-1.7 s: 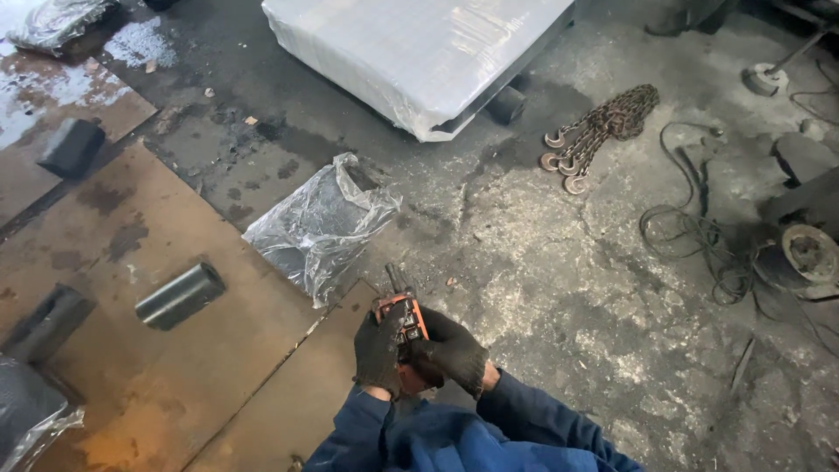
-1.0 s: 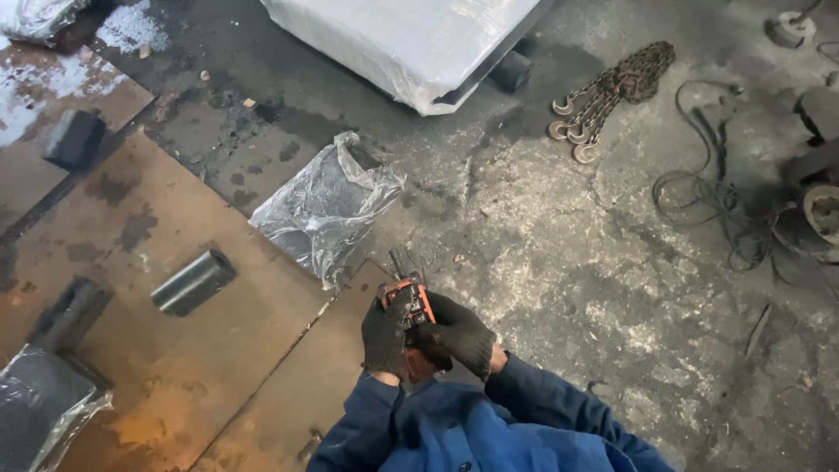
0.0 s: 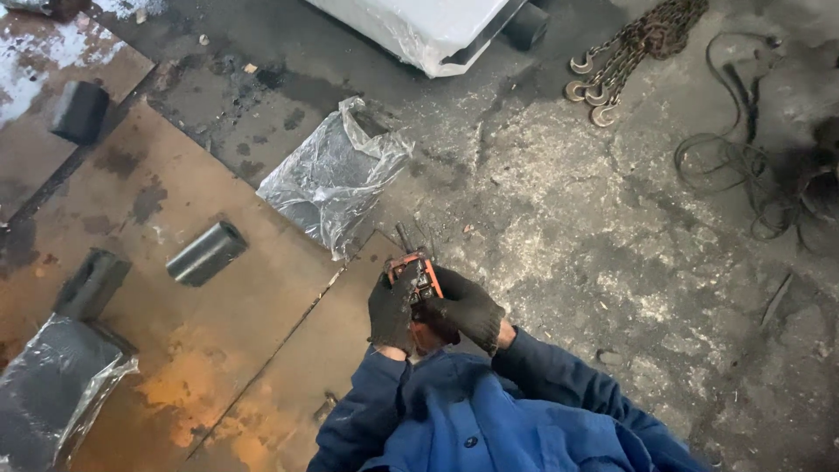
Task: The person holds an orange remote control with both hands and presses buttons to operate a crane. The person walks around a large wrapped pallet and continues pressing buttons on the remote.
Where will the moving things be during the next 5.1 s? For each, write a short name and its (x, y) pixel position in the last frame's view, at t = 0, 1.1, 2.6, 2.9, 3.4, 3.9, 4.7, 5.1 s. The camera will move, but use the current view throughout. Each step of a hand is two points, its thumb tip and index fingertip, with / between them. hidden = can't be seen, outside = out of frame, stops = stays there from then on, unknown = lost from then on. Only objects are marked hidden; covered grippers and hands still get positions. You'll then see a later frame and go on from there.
right hand: (430, 307)/(425, 273) (422, 300)/(420, 271) (430, 295)/(426, 271) (430, 295)/(425, 274) (428, 296)/(421, 273) (428, 298)/(422, 274) (423, 302)/(420, 275) (416, 305)/(411, 283)

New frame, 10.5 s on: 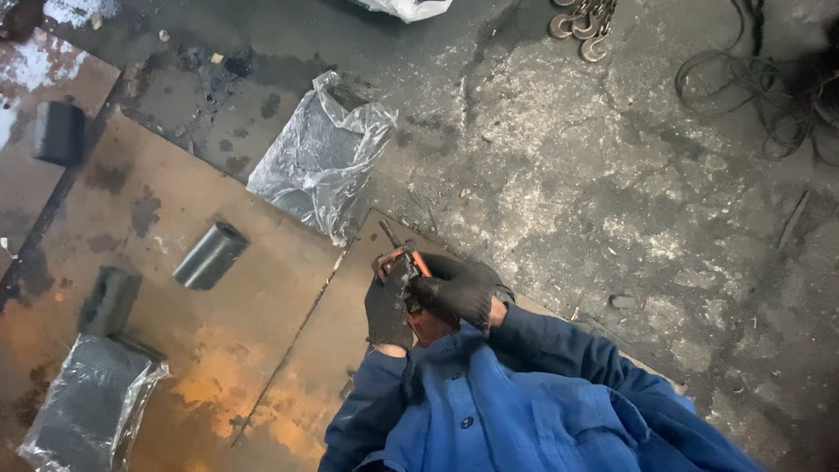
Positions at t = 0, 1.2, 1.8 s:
orange crane remote control: (413, 292) (420, 277) (422, 276)
right hand: (419, 284)/(415, 261) (429, 266)/(422, 242) (429, 265)/(423, 243)

